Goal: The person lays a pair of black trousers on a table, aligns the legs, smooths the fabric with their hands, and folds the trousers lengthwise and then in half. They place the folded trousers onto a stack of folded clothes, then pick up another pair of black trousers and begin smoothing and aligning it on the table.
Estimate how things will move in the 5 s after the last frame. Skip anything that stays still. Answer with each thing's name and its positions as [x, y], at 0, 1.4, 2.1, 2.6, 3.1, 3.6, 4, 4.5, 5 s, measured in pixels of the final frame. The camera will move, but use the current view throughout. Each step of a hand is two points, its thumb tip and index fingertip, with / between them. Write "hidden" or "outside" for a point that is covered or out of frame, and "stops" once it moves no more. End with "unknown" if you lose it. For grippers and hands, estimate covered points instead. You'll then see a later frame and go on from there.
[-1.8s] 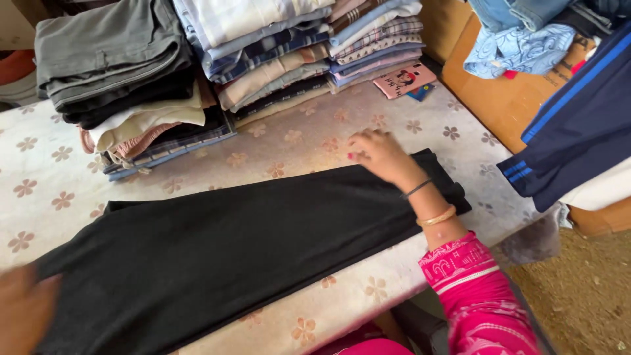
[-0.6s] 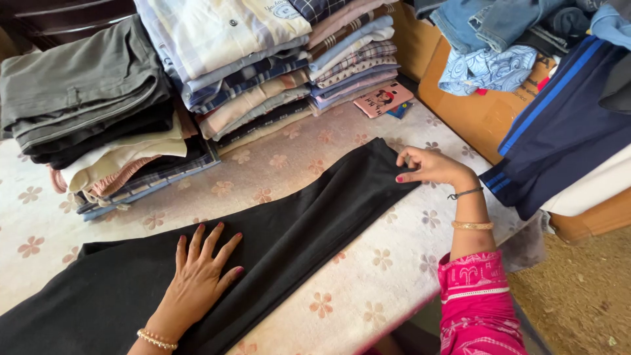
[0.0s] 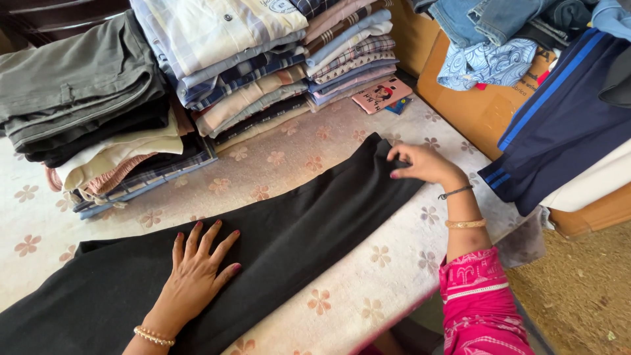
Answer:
black trousers: [202, 276] [207, 268] [215, 268] [204, 274] stops
left hand: [239, 265]/[236, 229] [189, 236]/[173, 221] [181, 238]/[164, 219] [257, 278]/[251, 239] [280, 291]/[280, 251] stops
right hand: [393, 171]/[395, 156] [369, 151]/[378, 127] [386, 151]/[388, 130] [400, 166]/[399, 144] [403, 157]/[408, 144] [384, 151]/[393, 137] [393, 147]/[405, 144] [394, 154]/[411, 154] [399, 164]/[411, 155]

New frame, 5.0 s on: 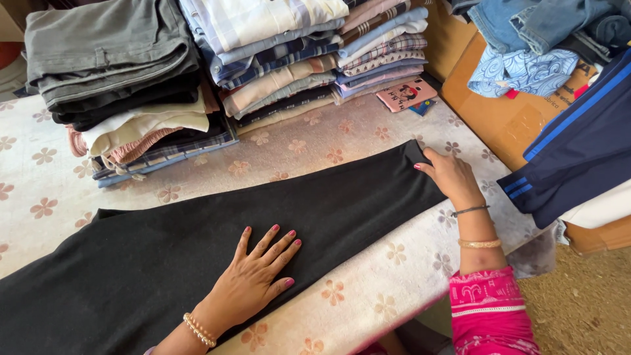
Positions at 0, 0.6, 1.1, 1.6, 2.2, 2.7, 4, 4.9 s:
black trousers: [212, 254] [209, 257] [209, 257] [209, 260] [207, 251] [210, 252] [204, 260] [228, 241]
left hand: [295, 280]/[299, 240] [293, 279]/[297, 241] [268, 265]/[261, 225] [136, 236]/[126, 208] [114, 208]/[129, 205] [124, 222]/[125, 213] [95, 204]/[94, 204] [209, 259]/[182, 227]
right hand: [417, 167]/[429, 159] [376, 180]/[375, 155] [392, 165]/[403, 136] [391, 164]/[403, 138] [392, 166]/[402, 140] [393, 166]/[401, 142] [393, 168]/[401, 144] [421, 161]/[439, 147]

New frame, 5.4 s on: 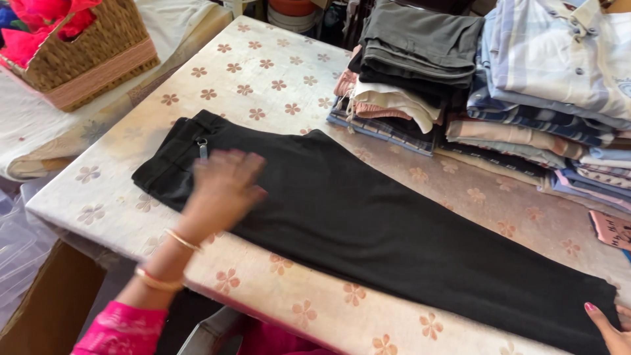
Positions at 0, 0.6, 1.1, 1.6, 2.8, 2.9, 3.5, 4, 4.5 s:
black trousers: [340, 215] [344, 214] [343, 219] [378, 234] [377, 245] [377, 245] [354, 242] stops
left hand: [262, 197]/[257, 160] [181, 163]/[157, 157] [187, 161]/[189, 122] [220, 188]/[238, 166] [301, 159]/[304, 142] [327, 166]/[329, 148] [345, 176]/[352, 158] [356, 183]/[355, 175] [356, 177]/[353, 170]
right hand: [585, 305]/[612, 311] [587, 307]/[600, 312] [609, 315]/[619, 280] outside [575, 262]/[571, 235] [517, 221]/[510, 197] [369, 185]/[368, 165] [371, 178]/[376, 178] [368, 181]/[370, 175]

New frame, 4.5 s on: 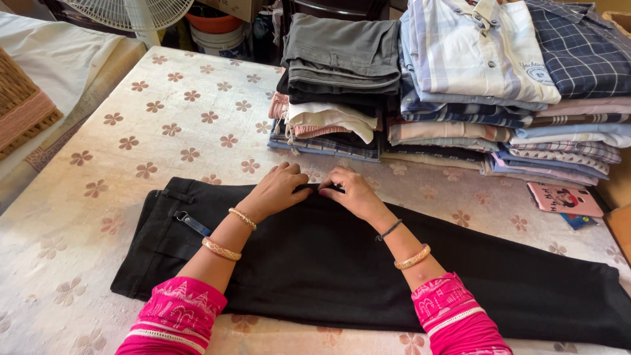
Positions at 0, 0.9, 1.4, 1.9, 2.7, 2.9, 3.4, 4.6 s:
black trousers: [325, 259] [326, 260] [327, 259] [328, 260] [331, 260] [330, 258] [330, 258] [331, 247]
left hand: [309, 193]/[304, 186] [306, 197]/[302, 185] [307, 194]/[305, 176] [315, 212]/[308, 182] [332, 225]/[327, 182] [332, 226]/[328, 182] [333, 223]/[333, 179] [335, 221]/[335, 178]
right hand: [321, 195]/[322, 187] [324, 190]/[327, 181] [323, 187]/[326, 186] [332, 182]/[337, 180] [336, 191]/[340, 180] [341, 201]/[343, 185] [413, 242]/[415, 223] [626, 324]/outside

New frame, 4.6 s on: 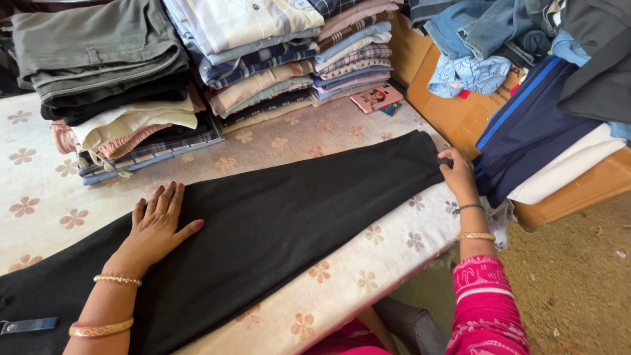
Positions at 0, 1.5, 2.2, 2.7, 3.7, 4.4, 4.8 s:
black trousers: [222, 247] [228, 248] [189, 253] [158, 270] [139, 283] stops
left hand: [202, 223]/[179, 183] [200, 224]/[176, 185] [277, 275]/[273, 233] [118, 249]/[126, 235] outside [41, 328]/[7, 303] [124, 312]/[80, 285]
right hand: [442, 164]/[442, 154] [425, 154]/[443, 152] [345, 108]/[349, 79] [169, 213]/[155, 193] [234, 189]/[232, 180] [219, 228]/[207, 206] [217, 245]/[201, 207]

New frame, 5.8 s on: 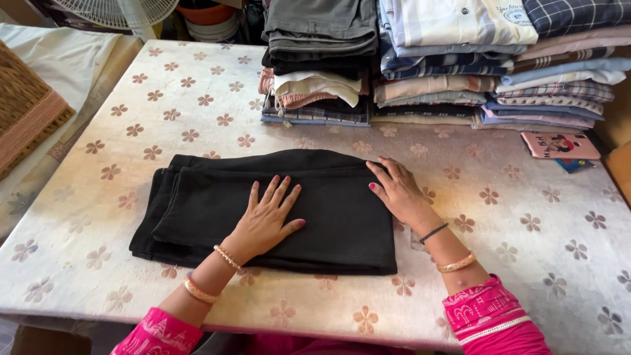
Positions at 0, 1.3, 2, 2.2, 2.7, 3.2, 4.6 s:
black trousers: [274, 210] [274, 210] [274, 210] [273, 208] [298, 208] [391, 222] [327, 210]
left hand: [304, 223]/[297, 185] [227, 199]/[204, 169] [254, 224]/[249, 190] [260, 233]/[257, 200] [284, 235]/[279, 202] [386, 295]/[390, 245] [381, 303]/[375, 266]
right hand: [369, 186]/[369, 162] [361, 222]/[376, 176] [390, 212]/[401, 186] [379, 209]/[374, 197] [406, 194]/[401, 170] [523, 202]/[516, 180] [322, 263]/[311, 228]

